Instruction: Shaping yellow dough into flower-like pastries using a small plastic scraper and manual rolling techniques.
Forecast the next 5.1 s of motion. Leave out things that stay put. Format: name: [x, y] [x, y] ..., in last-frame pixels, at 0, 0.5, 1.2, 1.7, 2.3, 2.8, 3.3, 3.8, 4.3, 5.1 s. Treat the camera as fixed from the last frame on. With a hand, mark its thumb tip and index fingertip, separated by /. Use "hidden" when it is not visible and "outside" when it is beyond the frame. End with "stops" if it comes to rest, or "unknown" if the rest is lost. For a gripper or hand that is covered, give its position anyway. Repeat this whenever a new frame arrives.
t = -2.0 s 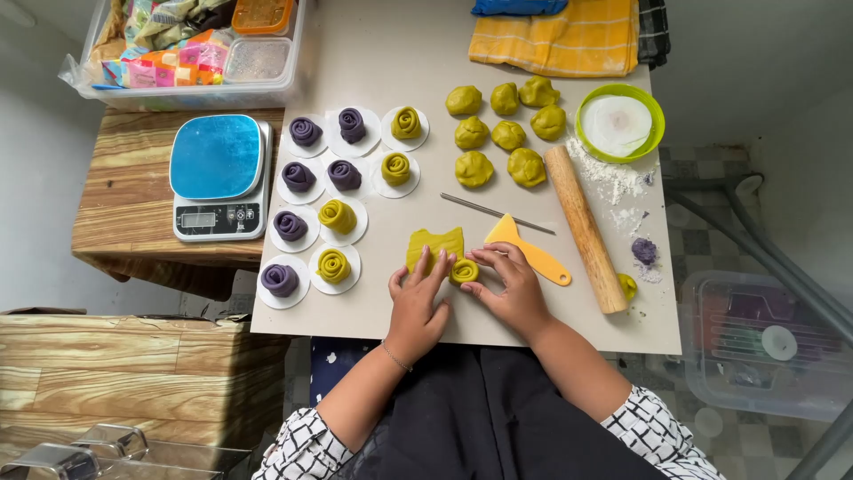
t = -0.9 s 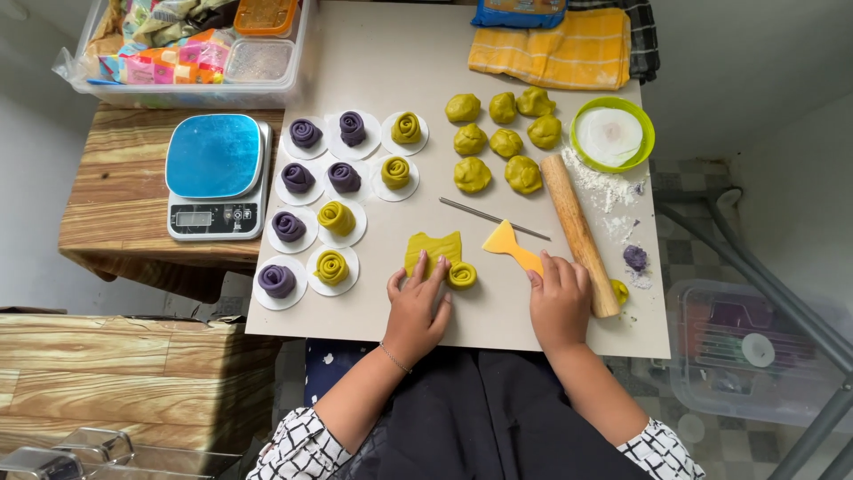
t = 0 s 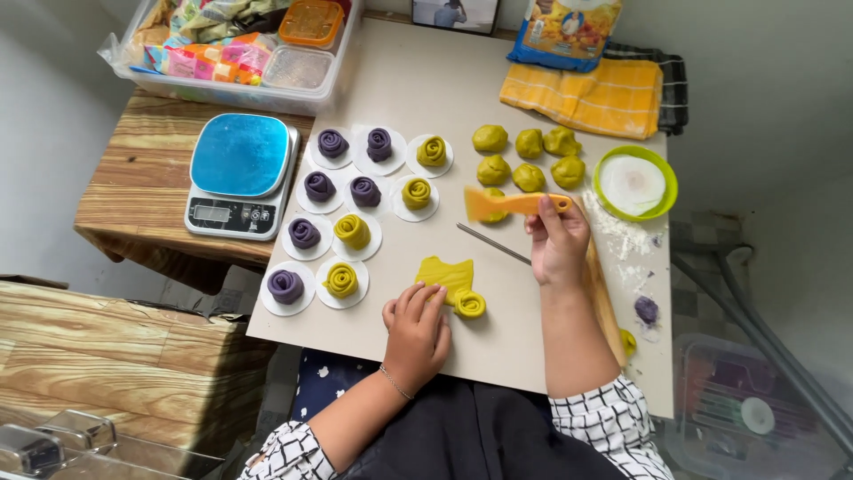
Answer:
orange plastic scraper: [512, 204] [518, 226] [498, 234] [490, 237] [481, 236] [479, 236] [466, 233] [442, 224] [425, 227] [407, 249]
left hand: [438, 320]/[445, 290] [434, 277]/[430, 248] [438, 280]/[421, 244] [438, 281]/[421, 244] [436, 280]/[419, 244] [436, 279]/[418, 244] [430, 278]/[413, 243] [437, 286]/[408, 245] [440, 288]/[403, 245] [440, 289]/[400, 249]
right hand: [543, 197]/[544, 199] [541, 199]/[542, 196] [519, 206]/[522, 210] [505, 210]/[510, 215] [496, 211]/[500, 215] [497, 211]/[500, 219] [480, 206]/[485, 213] [448, 197]/[455, 201] [421, 200]/[427, 201] [398, 240]/[407, 239]

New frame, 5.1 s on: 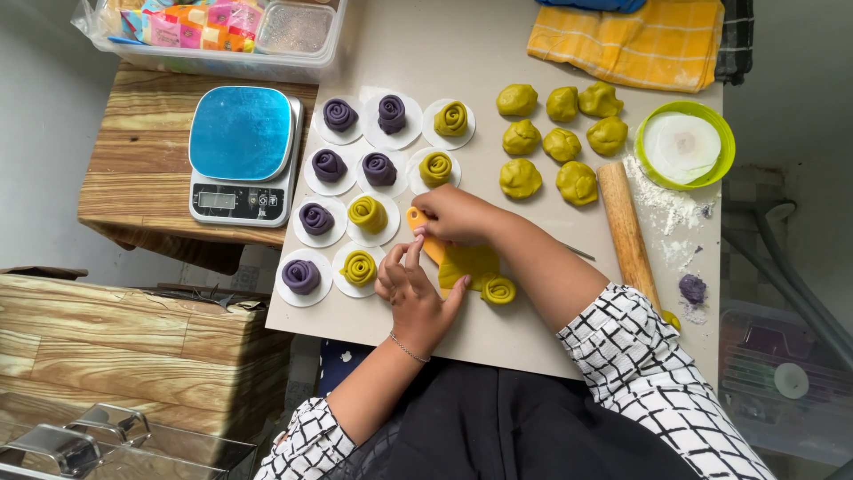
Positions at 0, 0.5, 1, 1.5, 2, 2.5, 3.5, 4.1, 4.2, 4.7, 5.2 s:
orange plastic scraper: [428, 237] [439, 229] [455, 220] [460, 226] [496, 235] [581, 296] [590, 291] stops
flat yellow dough sheet: [469, 264] [469, 264] [469, 264] [469, 264] [473, 265] [474, 266] [479, 269] [485, 270] [486, 272] [484, 284] [484, 287]
left hand: [466, 280]/[421, 240] [463, 279]/[425, 239] [463, 277]/[429, 238] [468, 276]/[434, 231] [464, 277]/[445, 237] [470, 274]/[464, 261] [472, 270]/[471, 263] [471, 271]/[466, 263] [472, 273]/[467, 262] [470, 289]/[461, 265] [475, 306]/[467, 273]
right hand: [417, 227]/[427, 226] [428, 215]/[438, 214] [444, 204]/[454, 203] [452, 220]/[454, 218] [506, 214]/[504, 213] [597, 267]/[606, 248] [497, 267]/[496, 273] [505, 263]/[500, 260] [510, 264]/[504, 264] [519, 274]/[510, 273] [522, 287]/[513, 280]

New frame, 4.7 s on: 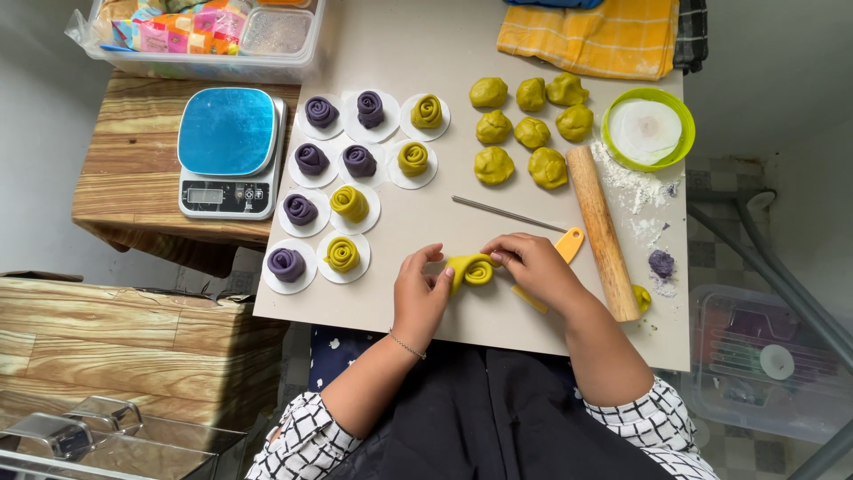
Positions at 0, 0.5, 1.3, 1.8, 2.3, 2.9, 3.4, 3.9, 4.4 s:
left hand: [446, 269]/[438, 247] [452, 285]/[443, 254] [461, 291]/[450, 260] [464, 299]/[445, 261] [446, 285]/[456, 261] [474, 296]/[463, 252] [485, 293]/[476, 254] stops
right hand: [490, 251]/[483, 251] [495, 264]/[487, 258] [502, 281]/[495, 277] [471, 296]/[484, 297] [480, 295]/[483, 296] [496, 297]/[507, 300] [522, 285]/[504, 281] [517, 289]/[497, 286] [517, 279]/[497, 283]

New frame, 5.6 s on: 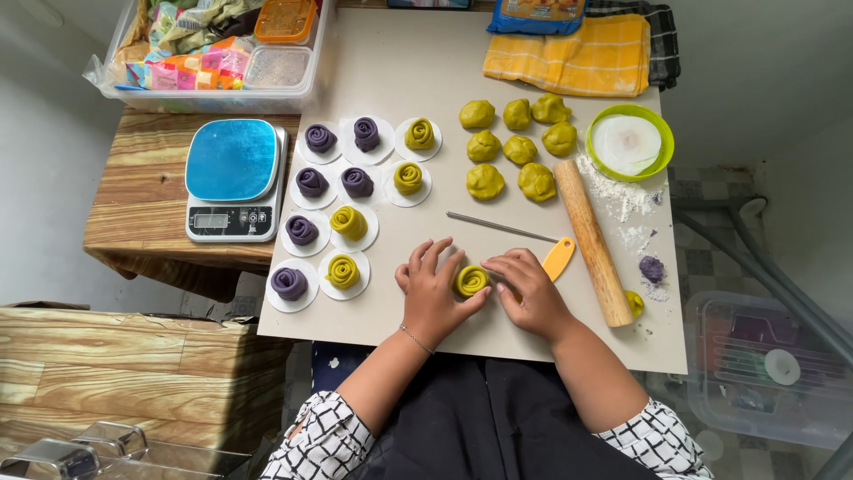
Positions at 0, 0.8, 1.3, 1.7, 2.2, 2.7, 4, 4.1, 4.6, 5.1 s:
left hand: [487, 293]/[463, 257] [465, 302]/[461, 270] stops
right hand: [500, 282]/[483, 266] [486, 286]/[481, 268] [482, 292]/[480, 268] [476, 297]/[478, 267] [481, 290]/[482, 269] [483, 283]/[484, 272] [481, 290]/[483, 271] stops

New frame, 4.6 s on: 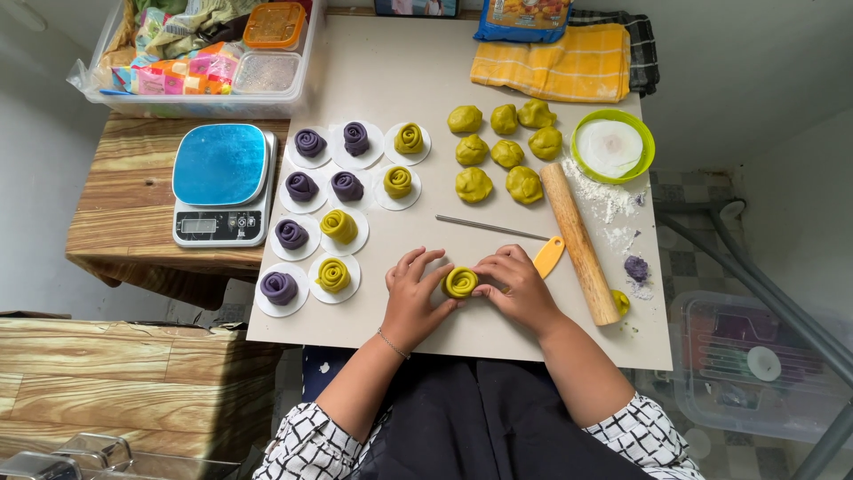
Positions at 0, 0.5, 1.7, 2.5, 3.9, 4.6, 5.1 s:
thin metal stick: [493, 228] [493, 228] [493, 228] [493, 228] [496, 230] [545, 288] [524, 289]
right hand: [470, 287]/[473, 273] [470, 292]/[471, 272] [472, 289]/[473, 274] [473, 291]/[473, 275] [530, 243]/[522, 241] [496, 280]/[501, 281] [491, 280]/[492, 278]

